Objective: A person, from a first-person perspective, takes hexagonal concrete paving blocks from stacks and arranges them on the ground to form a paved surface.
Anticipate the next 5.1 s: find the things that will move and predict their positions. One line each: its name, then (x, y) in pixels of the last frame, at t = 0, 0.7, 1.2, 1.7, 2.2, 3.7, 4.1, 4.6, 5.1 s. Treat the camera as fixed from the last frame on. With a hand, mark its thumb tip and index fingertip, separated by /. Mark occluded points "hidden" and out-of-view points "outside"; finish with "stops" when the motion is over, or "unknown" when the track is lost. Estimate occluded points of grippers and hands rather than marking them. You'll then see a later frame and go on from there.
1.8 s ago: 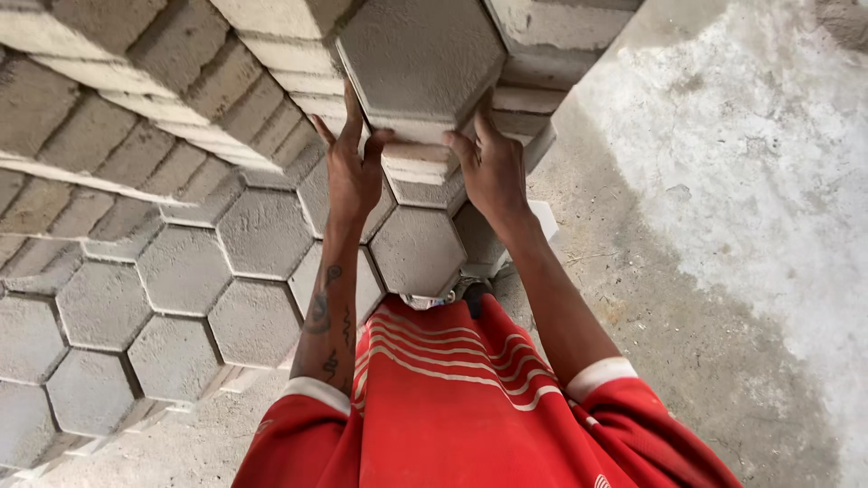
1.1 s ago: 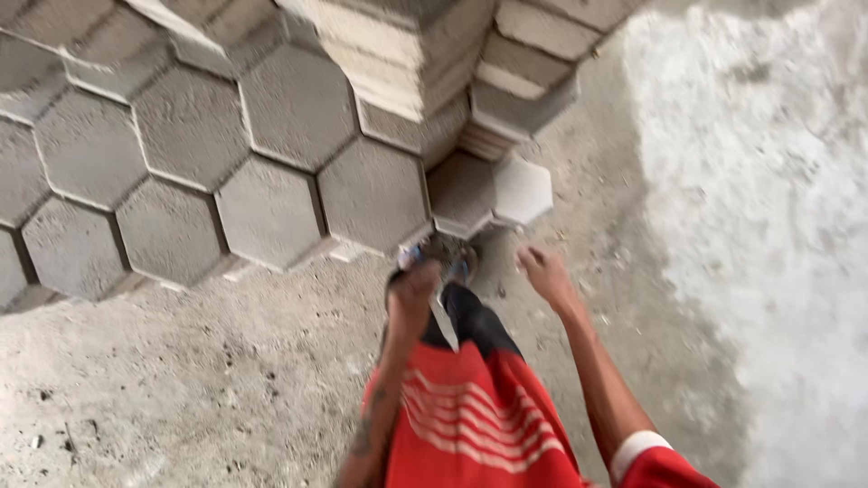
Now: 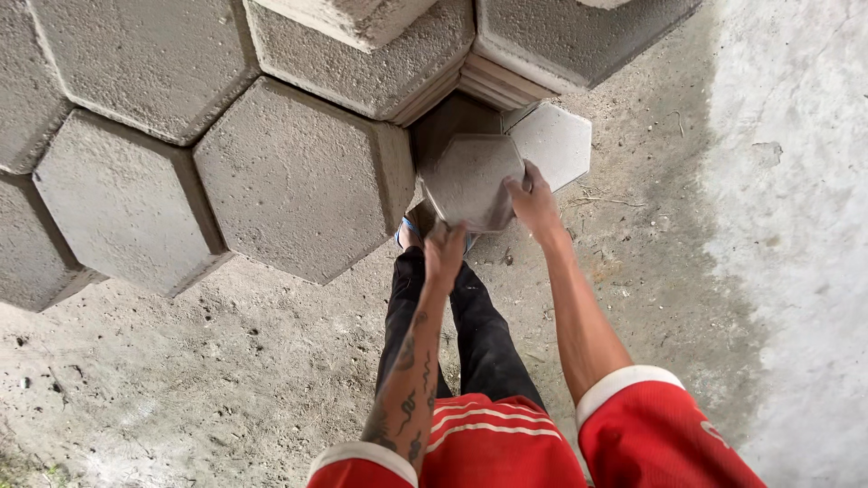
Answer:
rough gray hexagonal paving block: (472, 183) (476, 193) (527, 267) hidden hidden hidden hidden hidden hidden
left hand: (466, 225)/(461, 239) (448, 200)/(427, 189) (463, 294)/(444, 256) unknown
right hand: (506, 178)/(520, 161) (507, 165)/(516, 154) (613, 316)/(597, 271) unknown

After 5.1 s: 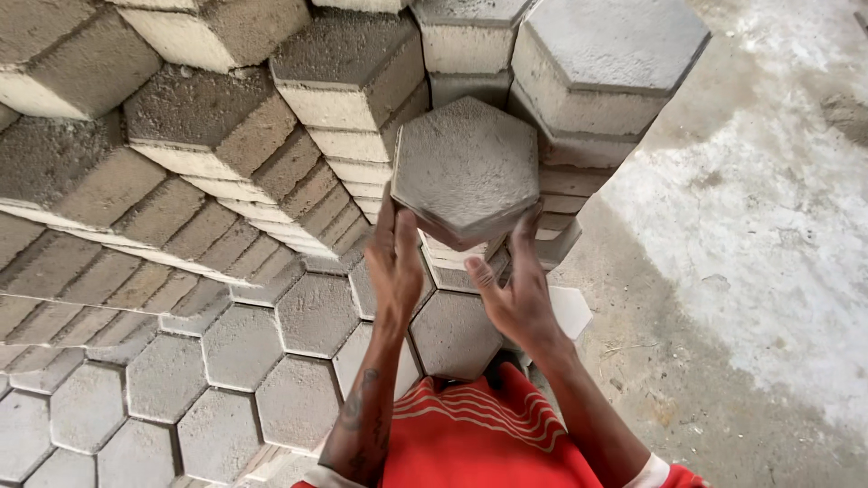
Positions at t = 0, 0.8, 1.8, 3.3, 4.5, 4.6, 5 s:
rough gray hexagonal paving block: (467, 165) (471, 194) (463, 137) (459, 148) (467, 156) stops
left hand: (402, 217)/(392, 184) (429, 259)/(390, 216) (433, 204)/(396, 155) (440, 213)/(390, 165) (455, 291)/(433, 258) (457, 324)/(457, 303) (512, 377)/(513, 363)
right hand: (473, 262)/(514, 219) (532, 251)/(561, 200) (485, 211)/(535, 157) (477, 215)/(522, 175) (525, 280)/(522, 249) (543, 311)/(527, 290) (580, 366)/(568, 355)

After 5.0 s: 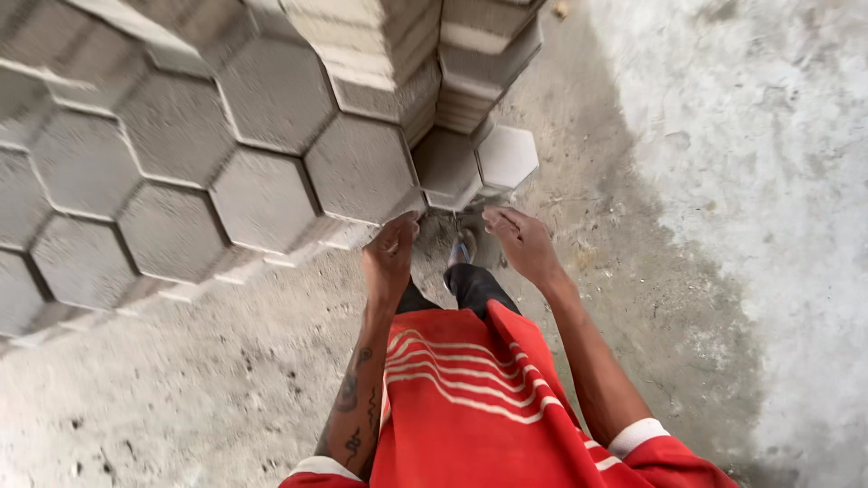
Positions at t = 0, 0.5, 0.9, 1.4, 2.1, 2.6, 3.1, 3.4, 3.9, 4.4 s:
smooth light gray hexagonal paving block: (446, 164) (446, 164) (451, 178) (458, 198) (458, 196) (475, 224) (365, 30) outside outside outside
left hand: (407, 225)/(413, 209) (446, 246)/(450, 242) (432, 229)/(429, 226) (455, 225)/(446, 222) (446, 211)/(429, 209) (458, 255)/(430, 230) (230, 105)/(171, 15) outside outside outside
right hand: (493, 217)/(484, 204) (479, 164)/(490, 160) (463, 186)/(473, 190) (483, 197)/(489, 185) (471, 179)/(478, 177) (522, 234)/(522, 213) (516, 126)/(547, 19) unknown

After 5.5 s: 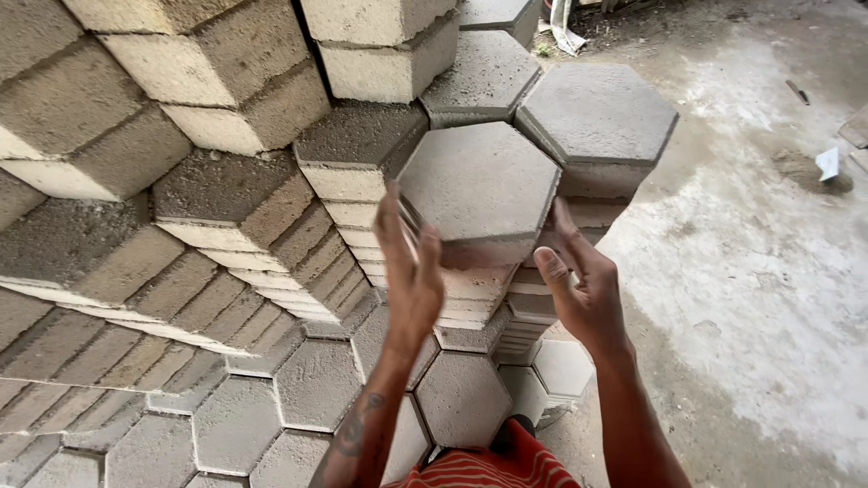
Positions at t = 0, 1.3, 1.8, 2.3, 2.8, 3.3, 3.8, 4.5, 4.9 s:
smooth light gray hexagonal paving block: (477, 186) (470, 226) (474, 194) (475, 187) (473, 184) hidden hidden hidden hidden
left hand: (429, 222)/(393, 181) (424, 291)/(379, 239) (448, 269)/(400, 221) (445, 266)/(400, 211) (446, 267)/(403, 215) (432, 339)/(409, 307) (439, 445)/(439, 430) (428, 472)/(431, 459) (392, 426)/(400, 415)
right hand: (544, 255)/(552, 204) (497, 320)/(543, 260) (490, 271)/(548, 213) (492, 266)/(540, 209) (501, 254)/(543, 207) (532, 331)/(531, 299) (493, 422)/(509, 399) (477, 452)/(498, 417) (450, 416)/(485, 391)

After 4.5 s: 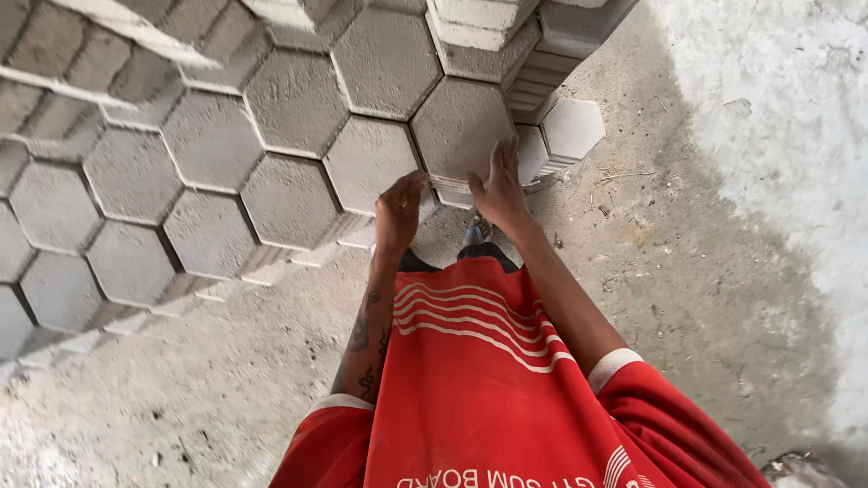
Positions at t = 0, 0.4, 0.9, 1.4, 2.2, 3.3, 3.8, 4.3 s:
brownish gray hexagonal paving block: (461, 129) (461, 129) (461, 129) (456, 120) (468, 131) (480, 161) (469, 139) (357, 46)
left hand: (419, 182)/(423, 172) (380, 135)/(389, 126) (419, 76)/(428, 75) (427, 62)/(431, 35) (435, 103)/(440, 98) (460, 129)/(456, 111) (443, 104)/(425, 92) (314, 22)/(308, 29)
right hand: (472, 171)/(500, 140) (446, 136)/(489, 112) (466, 123)/(503, 88) (485, 95)/(508, 84) (505, 104)/(505, 117) (510, 168)/(509, 183) (484, 136)/(511, 149) (357, 19)/(394, 44)

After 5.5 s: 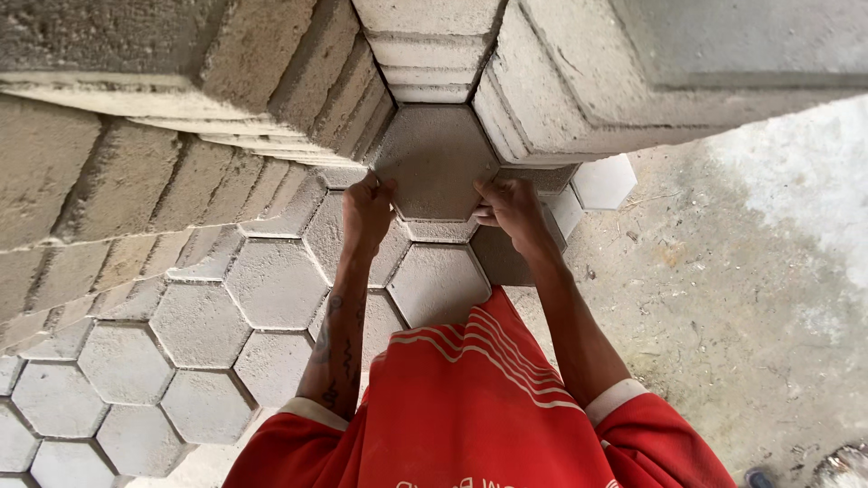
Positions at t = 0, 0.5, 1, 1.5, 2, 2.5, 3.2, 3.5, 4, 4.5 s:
brownish gray hexagonal paving block: (434, 160) (434, 161) (437, 163) (438, 167) (429, 169) (426, 166) (424, 183) (417, 189) (413, 207) (432, 203)
left hand: (394, 183)/(390, 171) (386, 184)/(393, 174) (391, 187)/(400, 187) (395, 215)/(383, 192) (369, 204)/(377, 190) (371, 198)/(378, 180) (381, 196)/(379, 180) (381, 209)/(375, 197) (371, 229)/(364, 207) (379, 219)/(371, 186)
right hand: (476, 178)/(474, 193) (477, 195)/(474, 196) (490, 192)/(485, 183) (514, 194)/(494, 191) (436, 193)/(427, 165) (480, 210)/(477, 182) (435, 231)/(482, 208) (440, 231)/(467, 221) (454, 239)/(481, 221) (459, 249)/(481, 244)

